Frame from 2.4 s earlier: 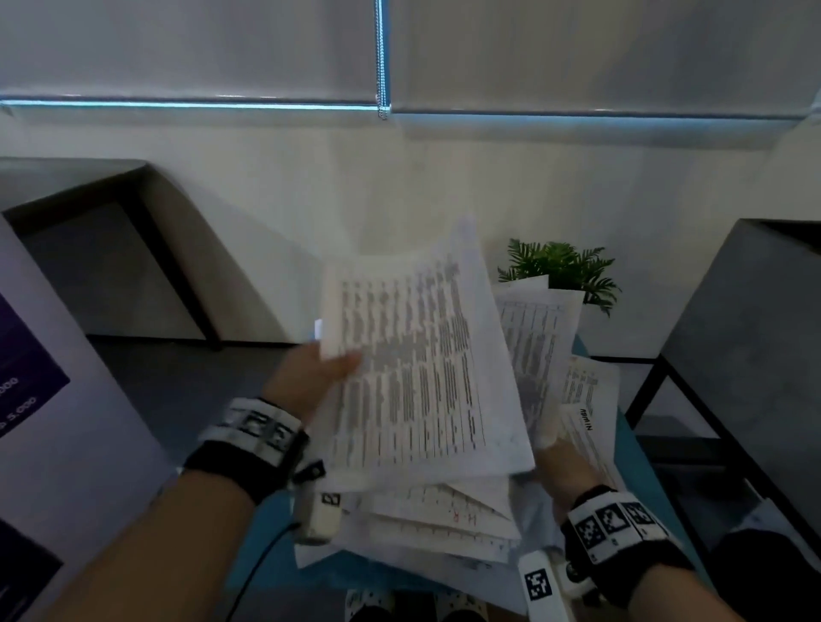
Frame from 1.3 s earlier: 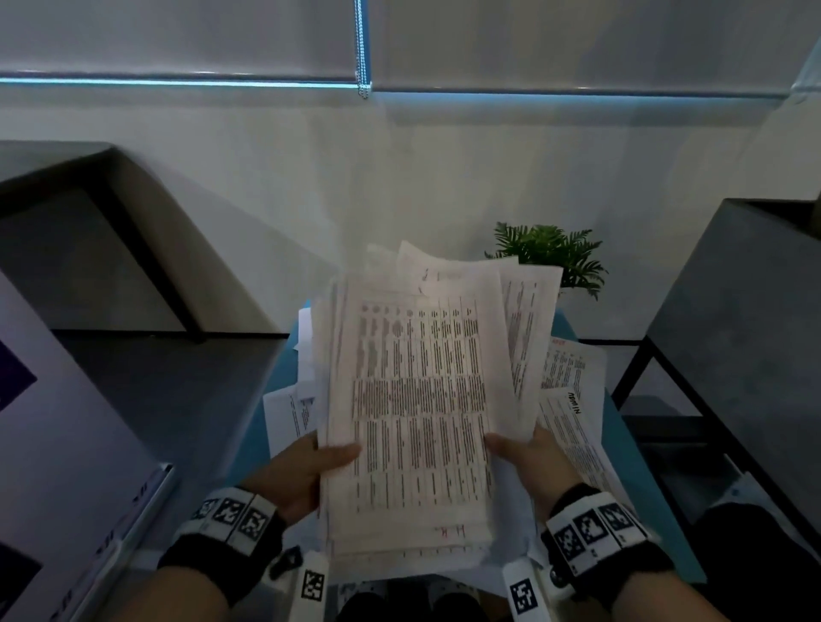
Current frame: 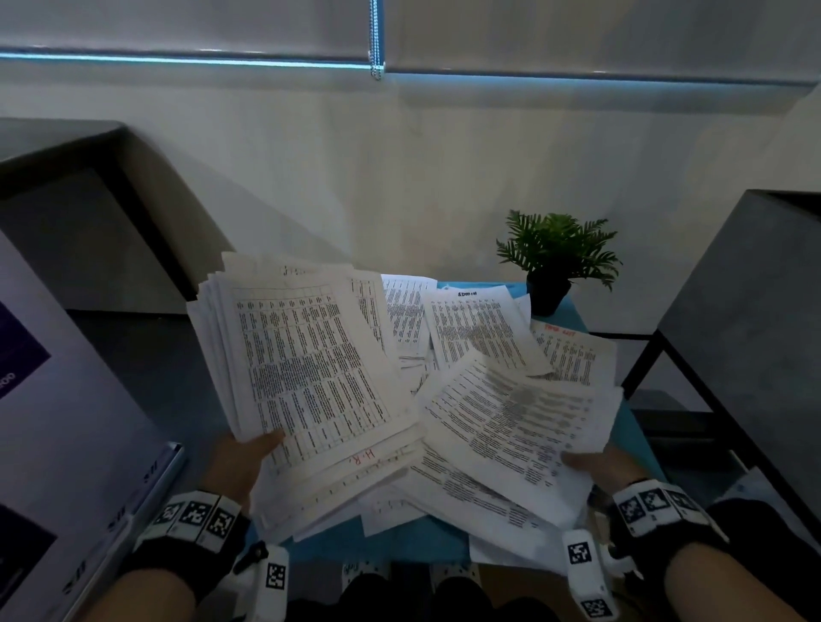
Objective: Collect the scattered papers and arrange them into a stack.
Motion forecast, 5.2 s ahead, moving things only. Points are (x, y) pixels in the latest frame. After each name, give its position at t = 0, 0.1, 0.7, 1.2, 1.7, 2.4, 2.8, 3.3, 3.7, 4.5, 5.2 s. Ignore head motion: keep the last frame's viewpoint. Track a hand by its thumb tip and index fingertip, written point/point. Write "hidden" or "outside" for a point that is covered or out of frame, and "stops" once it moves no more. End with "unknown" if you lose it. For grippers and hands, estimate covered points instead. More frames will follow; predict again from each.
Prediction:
thick stack of printed papers: (312, 391) (316, 391) (395, 455) (405, 436) (415, 416) (382, 376) (277, 363) (302, 359) (357, 379) (419, 368) (321, 351)
printed sheets with red corner heading: (513, 433) (524, 420) (441, 311) (386, 397) (415, 429) (382, 367) (277, 354) (308, 353) (364, 363) hidden hidden
sheets with ADMIN written on the side: (520, 539) (520, 539) (520, 539) (520, 539) (520, 539) (520, 539) (549, 475) (621, 436) (572, 255) (457, 360) (350, 337)
left hand: (283, 431)/(277, 422) (285, 433)/(279, 425) (377, 442)/(375, 440) unknown
right hand: (564, 460)/(569, 451) (580, 436)/(581, 426) (507, 350)/(514, 342) (533, 370)/(565, 378) (479, 437)/(476, 440) (475, 414)/(477, 405) (576, 504)/(625, 471) (682, 413)/(681, 420) (625, 297)/(623, 300) (483, 420)/(480, 394) (504, 411)/(515, 397)

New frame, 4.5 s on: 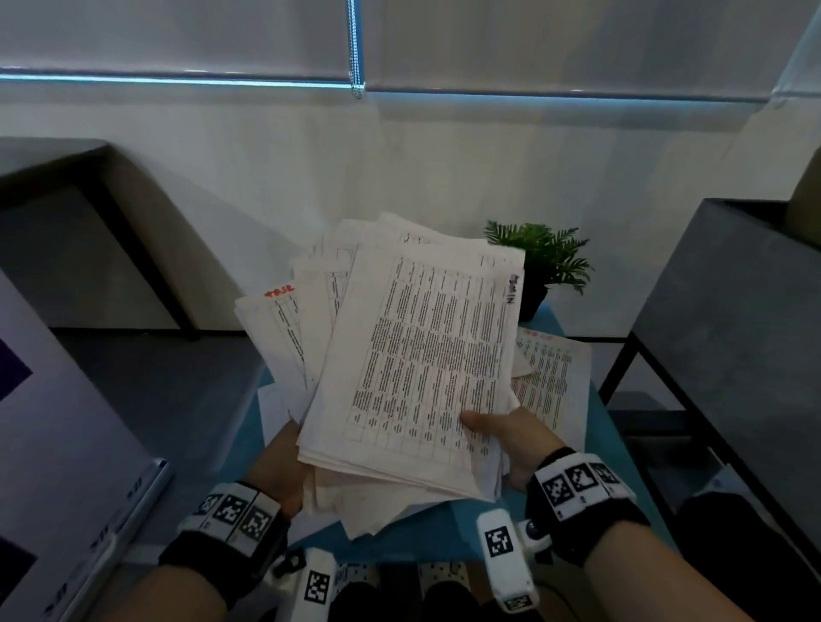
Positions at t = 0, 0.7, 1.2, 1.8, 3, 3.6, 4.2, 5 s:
thick stack of printed papers: (398, 372) (304, 360) (278, 365) (283, 356) (368, 370) (302, 354) (303, 349) (321, 368)
sheets with ADMIN written on the side: (421, 359) (328, 342) (298, 341) (297, 336) hidden hidden hidden hidden
printed table sheets: (413, 439) (413, 439) (383, 417) (461, 414) (365, 338) (324, 332) (326, 325) (335, 346)
sheets with ADMIN written on top: (449, 330) (449, 330) (449, 330) (449, 330) (449, 330) (455, 331) (448, 335) (507, 294)
left hand: (340, 412)/(349, 429) (292, 425)/(279, 414) (269, 431)/(260, 421) (274, 426)/(261, 421) (300, 391)/(334, 411) (294, 390)/(273, 374) (297, 386)/(273, 361) (305, 412)/(292, 396)
right hand: (459, 420)/(456, 396) (482, 412)/(493, 399) (453, 445)/(471, 416) (563, 415)/(546, 409) (427, 377)/(428, 367) (490, 350)/(510, 338) (480, 375)/(510, 359) (583, 314)/(577, 318)

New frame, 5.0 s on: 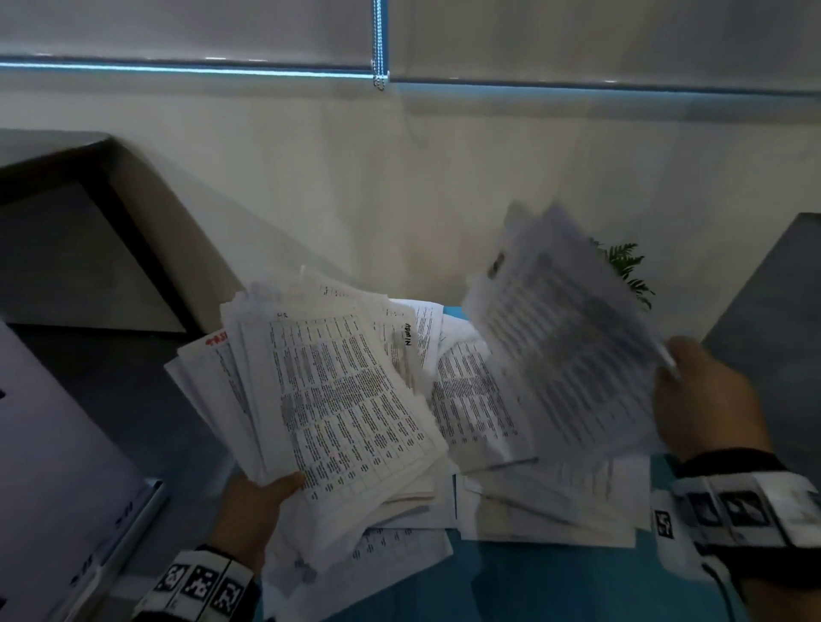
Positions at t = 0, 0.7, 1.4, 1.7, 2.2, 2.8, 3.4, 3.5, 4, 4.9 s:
thick stack of printed papers: (327, 410) (415, 438) (493, 438) (581, 397) (588, 407) (569, 408) (566, 409) (558, 410) (577, 470) (449, 449)
sheets with ADMIN written on top: (571, 340) (432, 437) (498, 428) (595, 380) (598, 388) (575, 395) (573, 401) (565, 402) hidden hidden
printed table sheets: (391, 539) (391, 539) (391, 539) (391, 539) (376, 487) (367, 506) (348, 488) (338, 472) (484, 281) (429, 397)
left hand: (306, 468)/(292, 444) (360, 510)/(372, 498) (403, 480)/(406, 462) (337, 465)/(323, 452) (326, 505)/(321, 498) (322, 519)/(292, 517) (310, 482)/(300, 466) (300, 445)/(293, 423) (337, 331)/(329, 302) (394, 502)/(383, 462)
right hand: (669, 366)/(659, 370) (513, 465)/(545, 440) (552, 490)/(545, 475) (625, 469)/(585, 442) (614, 470)/(598, 453) (598, 460)/(586, 445) (588, 462)/(589, 462) (590, 472)/(590, 466) (587, 493)/(583, 494) (551, 458)/(515, 447)

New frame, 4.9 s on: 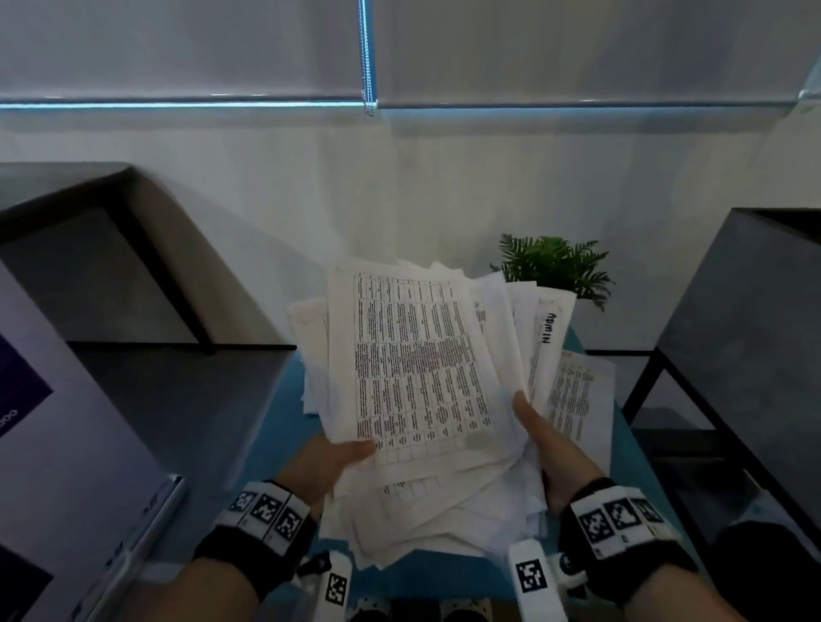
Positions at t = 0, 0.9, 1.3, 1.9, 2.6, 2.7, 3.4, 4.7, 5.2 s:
thick stack of printed papers: (430, 404) (331, 386) (334, 384) (348, 392) (405, 397) (402, 401) (392, 391) (362, 386) (411, 390)
printed table sheets: (413, 365) (330, 358) (333, 356) (337, 366) hidden hidden hidden hidden hidden
sheets with red TASK LIST heading: (580, 404) (550, 402) (556, 397) (580, 352) (417, 355) (413, 359) (395, 353) (364, 354) hidden
printed table sheets: hidden (495, 465) (495, 465) (495, 465) (495, 465) (495, 465) (495, 465) (584, 222) (422, 351)
left hand: (387, 447)/(379, 422) (311, 434)/(301, 416) (315, 437)/(309, 420) (319, 446)/(313, 430) (353, 458)/(365, 454) (363, 466)/(366, 456) (352, 438)/(347, 421) (338, 430)/(330, 435) (347, 441)/(357, 432)
right hand: (502, 398)/(482, 401) (558, 436)/(589, 435) (601, 443)/(593, 451) (687, 385)/(676, 359) (477, 418)/(502, 384) (473, 419)/(524, 374) (451, 422)/(461, 403) (650, 289)/(644, 292) (486, 392)/(507, 381)

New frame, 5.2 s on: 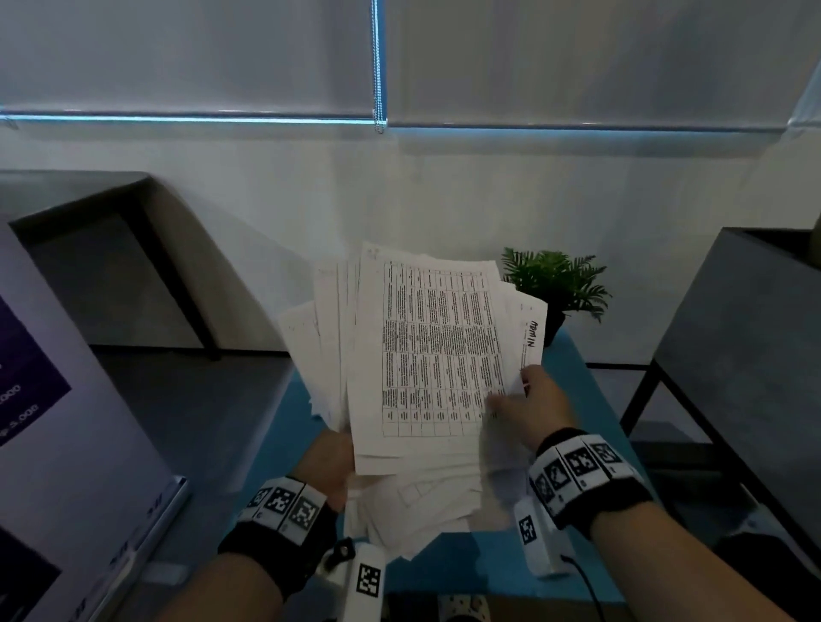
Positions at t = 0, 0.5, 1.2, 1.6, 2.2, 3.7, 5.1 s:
thick stack of printed papers: (417, 391) (458, 400) (542, 375) (526, 380) (512, 392) hidden hidden
printed table sheets: (430, 353) (461, 372) (542, 356) (525, 364) (510, 376) hidden hidden
sheets with blue TASK LIST heading: hidden hidden (391, 347) (383, 366) (372, 395) hidden hidden
printed table sheets: hidden (326, 370) (326, 370) (322, 382) (312, 385) hidden hidden
left hand: (355, 439)/(364, 431) (389, 427)/(393, 429) (391, 402)/(372, 376) (400, 436)/(384, 433) (356, 437)/(316, 398) unknown
right hand: (488, 394)/(508, 385) (497, 434)/(493, 425) (563, 417)/(562, 417) (544, 406)/(554, 405) (533, 436)/(531, 420) unknown

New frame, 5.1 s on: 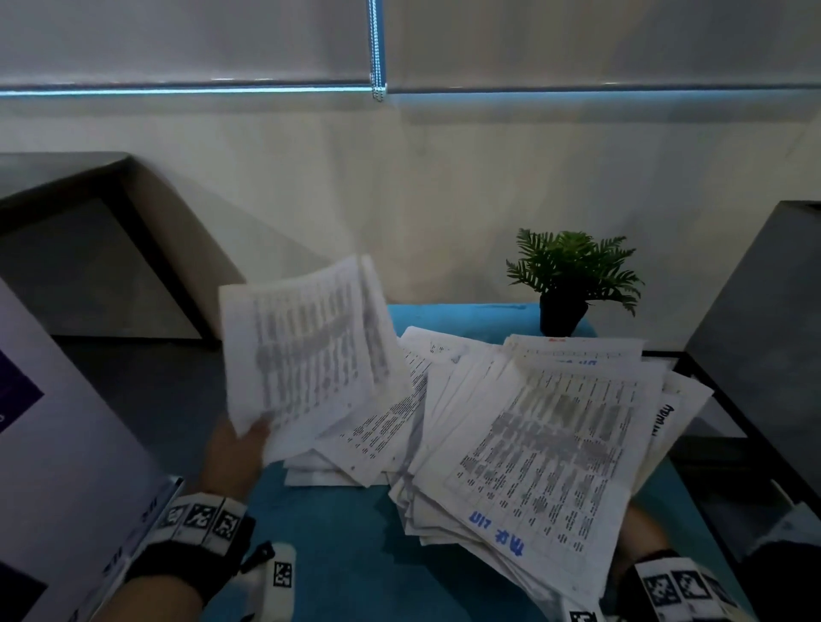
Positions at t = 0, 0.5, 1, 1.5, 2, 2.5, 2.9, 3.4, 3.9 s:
thick stack of printed papers: hidden hidden (453, 440) (301, 408) (317, 418) (377, 435) (378, 431) (366, 415) (324, 427)
sheets with blue TASK LIST heading: hidden hidden (467, 553) (359, 463) (371, 481) (425, 514) (417, 530) (405, 525) (366, 502)
printed table sheets: hidden (484, 431) (451, 414) (298, 386) (316, 396) (369, 406) hidden hidden hidden
printed table sheets: (321, 472) (321, 472) (321, 472) (460, 440) (506, 407) (496, 308) (390, 413) (364, 397) (333, 402)

